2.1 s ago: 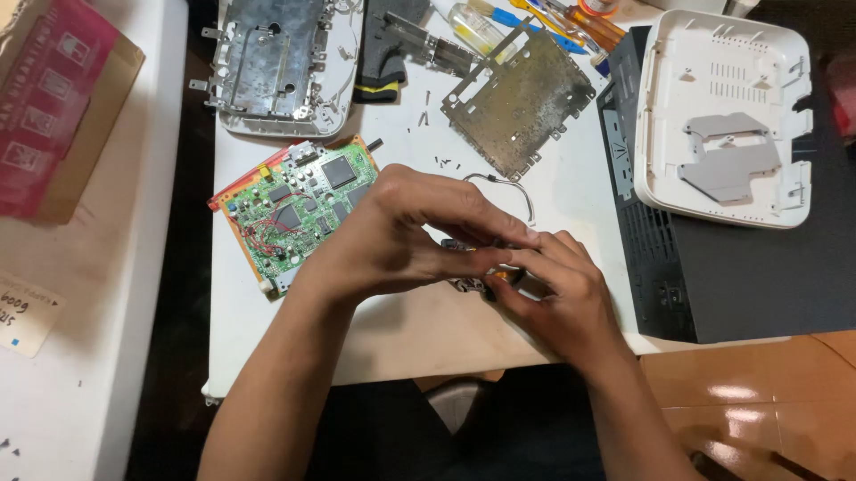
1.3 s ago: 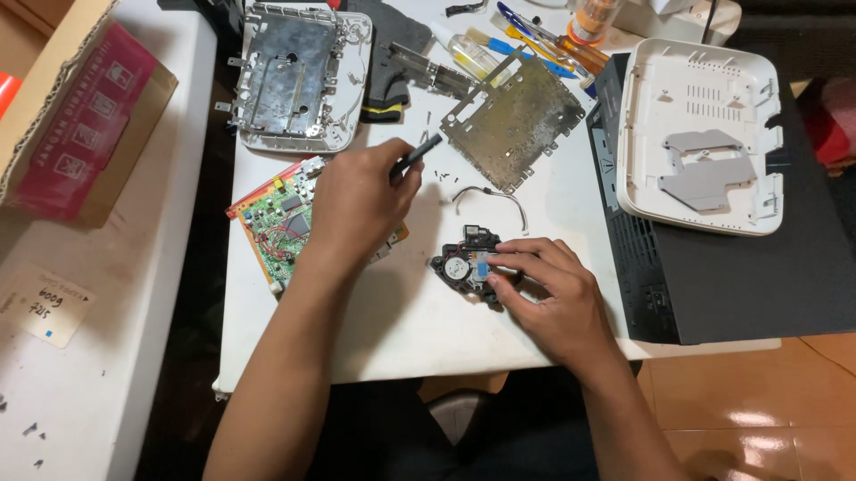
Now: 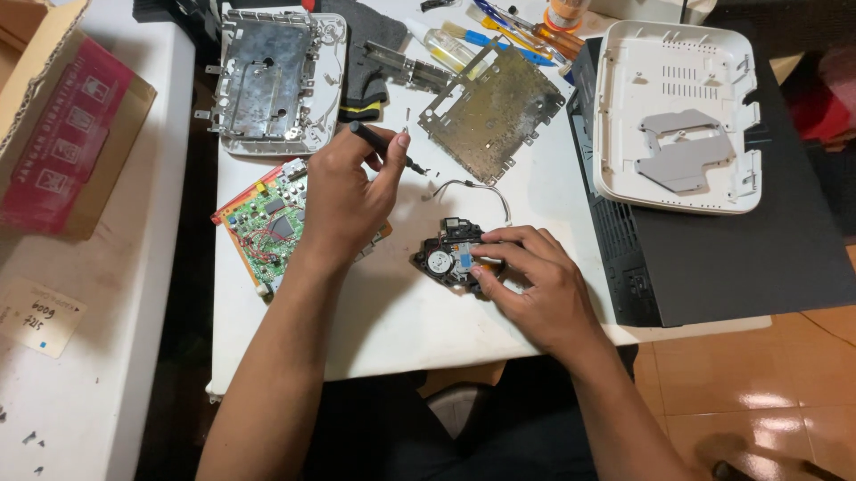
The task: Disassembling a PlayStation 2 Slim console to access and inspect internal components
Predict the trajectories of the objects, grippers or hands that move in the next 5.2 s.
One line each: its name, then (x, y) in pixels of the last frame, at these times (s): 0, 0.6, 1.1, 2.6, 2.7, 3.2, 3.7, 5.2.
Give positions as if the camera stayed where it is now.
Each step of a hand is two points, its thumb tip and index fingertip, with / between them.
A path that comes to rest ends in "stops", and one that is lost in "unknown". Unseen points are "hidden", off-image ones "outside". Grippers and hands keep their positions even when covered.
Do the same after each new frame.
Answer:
black precision screwdriver: (387, 148) (387, 149) (429, 182) (356, 136) (356, 137) (415, 171) (424, 185) (434, 183)
left hand: (402, 132)/(400, 140) (398, 131)/(408, 145) (447, 176)/(450, 184) (361, 117)/(369, 127) (360, 117)/(368, 128) (416, 153)/(423, 164) (437, 173)/(441, 182) (458, 207)/(435, 130)
right hand: (476, 267)/(471, 251) (478, 268)/(472, 250) (480, 269)/(489, 240) (440, 176)/(437, 172) (441, 177)/(436, 164) (467, 253)/(481, 218) (476, 251)/(481, 238) (475, 249)/(471, 236)

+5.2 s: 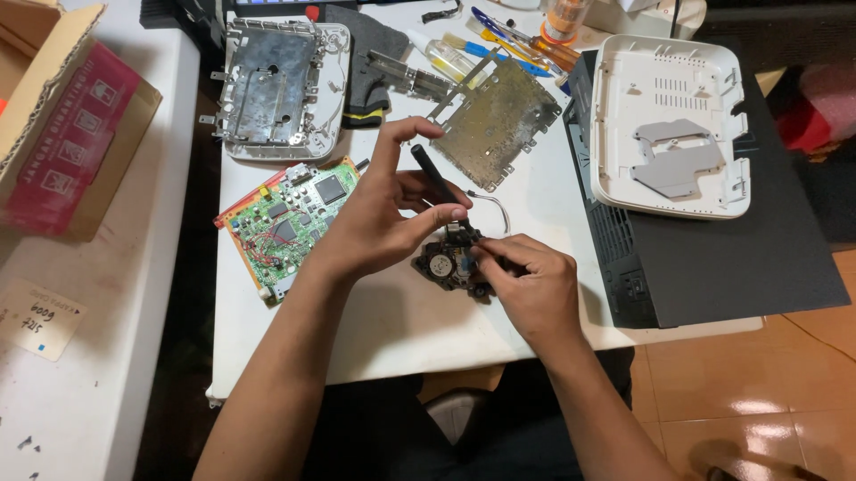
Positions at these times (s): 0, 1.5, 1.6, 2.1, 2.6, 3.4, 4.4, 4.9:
black precision screwdriver: (439, 187) (471, 204) (472, 208) (469, 220) (471, 242) (477, 240) (475, 227) (474, 221)
black optical drive assembly: (457, 262) (465, 271) (465, 271) (461, 273) (459, 273) (461, 277) (459, 276) (464, 287)
left hand: (461, 211)/(440, 136) (495, 236)/(509, 157) (493, 238)/(508, 166) (482, 232)/(474, 203) (476, 232)/(473, 203) (485, 261)/(494, 228) (483, 243)/(476, 233) (496, 240)/(515, 206)

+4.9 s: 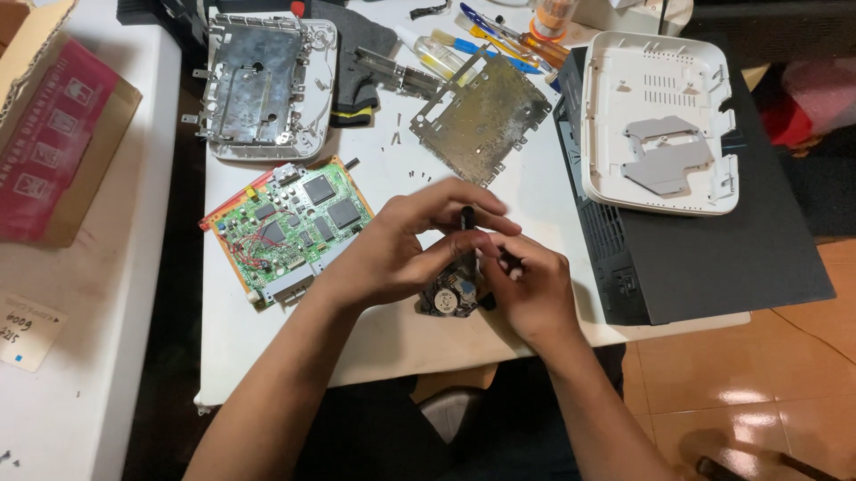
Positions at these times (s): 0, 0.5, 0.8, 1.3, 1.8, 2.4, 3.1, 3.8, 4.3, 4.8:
black precision screwdriver: (468, 222) (448, 222) (436, 221) (418, 234) (439, 222) (448, 234) (450, 237) (409, 233) (415, 242) (420, 229)
black optical drive assembly: (457, 287) (455, 292) (451, 284) (471, 279) (490, 249) (511, 266) (507, 269) (464, 287) (459, 288) (468, 259)
left hand: (490, 241)/(509, 207) (492, 268)/(483, 250) (444, 195)/(468, 165) (448, 266)/(435, 246) (460, 264)/(462, 217) (486, 259)/(486, 242) (484, 249)/(484, 238) (432, 266)/(436, 248) (434, 286)/(439, 248) (443, 278)/(437, 236)
right hand: (483, 254)/(477, 250) (489, 259)/(499, 271) (479, 255)/(467, 246) (469, 284)/(466, 243) (501, 262)/(528, 219) (485, 273)/(508, 270) (488, 275)/(519, 216) (468, 305)/(456, 261) (450, 335)/(447, 268) (452, 305)/(473, 229)

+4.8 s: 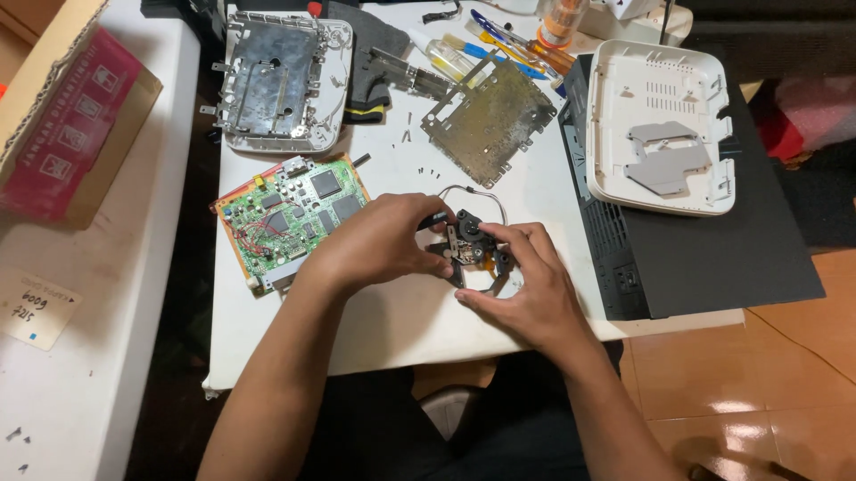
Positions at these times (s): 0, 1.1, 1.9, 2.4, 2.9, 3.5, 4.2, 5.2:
black precision screwdriver: (431, 222) (430, 194) (431, 193) (433, 194) (437, 193) (410, 184) (398, 195) (369, 262)
black optical drive assembly: (476, 253) (469, 252) (469, 252) (469, 252) (471, 252) (468, 248) (465, 262) (456, 260)
left hand: (453, 269)/(446, 230) (432, 154)/(435, 187) (443, 168)/(438, 179) (450, 176)/(444, 182) (455, 178)/(446, 185) (431, 175)/(416, 147) (402, 187)/(400, 180) (416, 166)/(428, 155)
right hand: (460, 297)/(482, 224) (458, 292)/(472, 247) (456, 294)/(470, 253) (455, 293)/(471, 256) (461, 293)/(470, 255) (465, 292)/(478, 243) (478, 305)/(474, 259) (481, 274)/(480, 252)

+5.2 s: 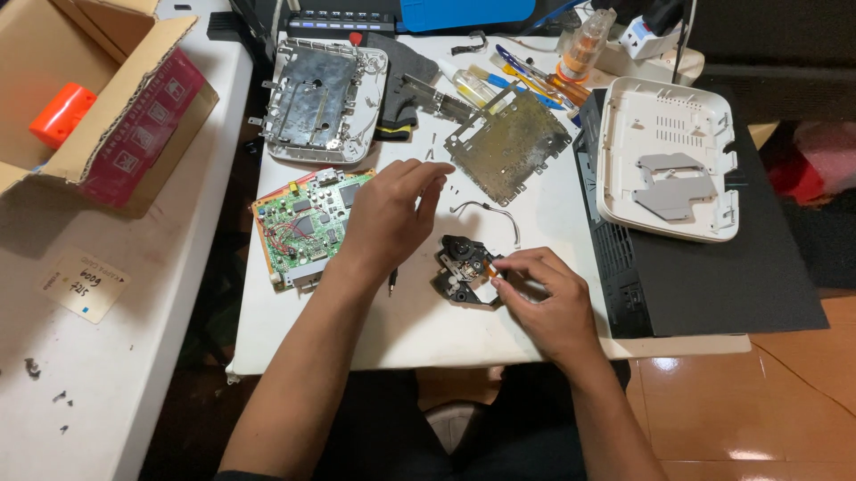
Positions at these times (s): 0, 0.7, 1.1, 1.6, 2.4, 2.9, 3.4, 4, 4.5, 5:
black optical drive assembly: (469, 270) (466, 280) (454, 285) (457, 290) (511, 290) (502, 274) (509, 276) (509, 293) stops
thin wire cable: (488, 207) (501, 191) (505, 210) (490, 200) stops
gray plastic drive cover: (673, 187) (673, 187) (673, 187) (673, 187) (673, 187) (673, 187) (673, 187) (677, 189) (685, 187) (481, 263)
left hand: (438, 181)/(450, 172) (457, 202)/(464, 196) (462, 202)/(468, 193) (419, 243)/(429, 237) (336, 280)/(348, 257) (343, 282)/(345, 251) (347, 276)/(344, 248) (347, 280)/(345, 248) (346, 278)/(342, 247) (356, 290)/(356, 283)
right hand: (492, 285)/(492, 264) (511, 271)/(512, 265) (472, 319)/(477, 267) (469, 315)/(481, 251) (491, 295)/(511, 241) (491, 293)/(499, 258) (502, 285)/(503, 264) (667, 211)/(667, 186) (670, 212)/(660, 167) (470, 310)/(452, 291)

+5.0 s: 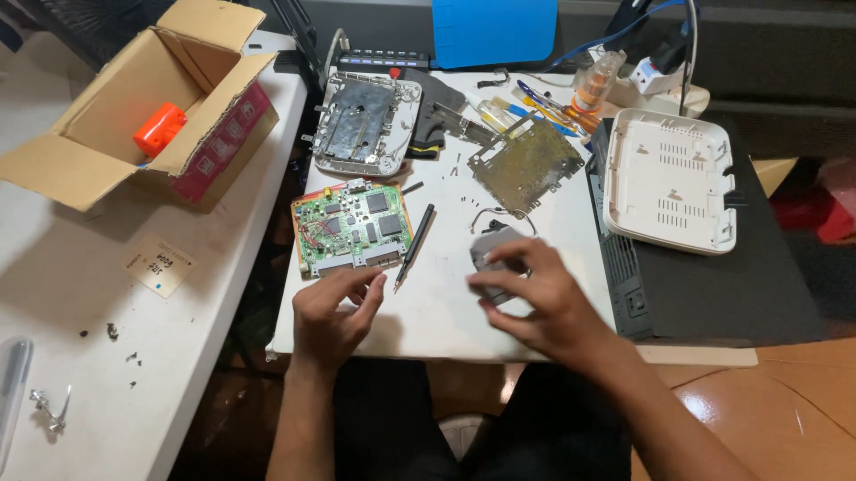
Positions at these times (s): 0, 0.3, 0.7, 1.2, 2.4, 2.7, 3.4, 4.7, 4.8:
black optical drive assembly: (495, 228) (495, 228) (508, 236) (512, 238) (509, 244) (507, 245) (499, 251) stops
gray plastic drive cover: (495, 257) (450, 264) (461, 237) (459, 233) (490, 216) (501, 210) stops
tarnished metal shield plate: (526, 164) (526, 164) (526, 164) (526, 164) (524, 154) (533, 143) (519, 119) (495, 97) (496, 98)
white vented console shell: (670, 180) (670, 180) (670, 180) (670, 180) (670, 180) (670, 180) (670, 180) (635, 167) (610, 171)
left hand: (386, 279)/(386, 272) (437, 282)/(436, 254) (457, 239)/(465, 226) (456, 264)/(458, 261) (504, 179)/(501, 167) (497, 179)/(486, 180) (473, 166)/(466, 146) (467, 161)/(451, 142) (466, 162)/(451, 142)
right hand: (484, 301)/(469, 281) (453, 316)/(442, 305) (487, 305)/(487, 279) (491, 301)/(483, 286) (517, 278)/(510, 271) (516, 275)/(509, 268) (523, 273)/(521, 258) (572, 238)/(569, 216) (564, 247)/(568, 220)

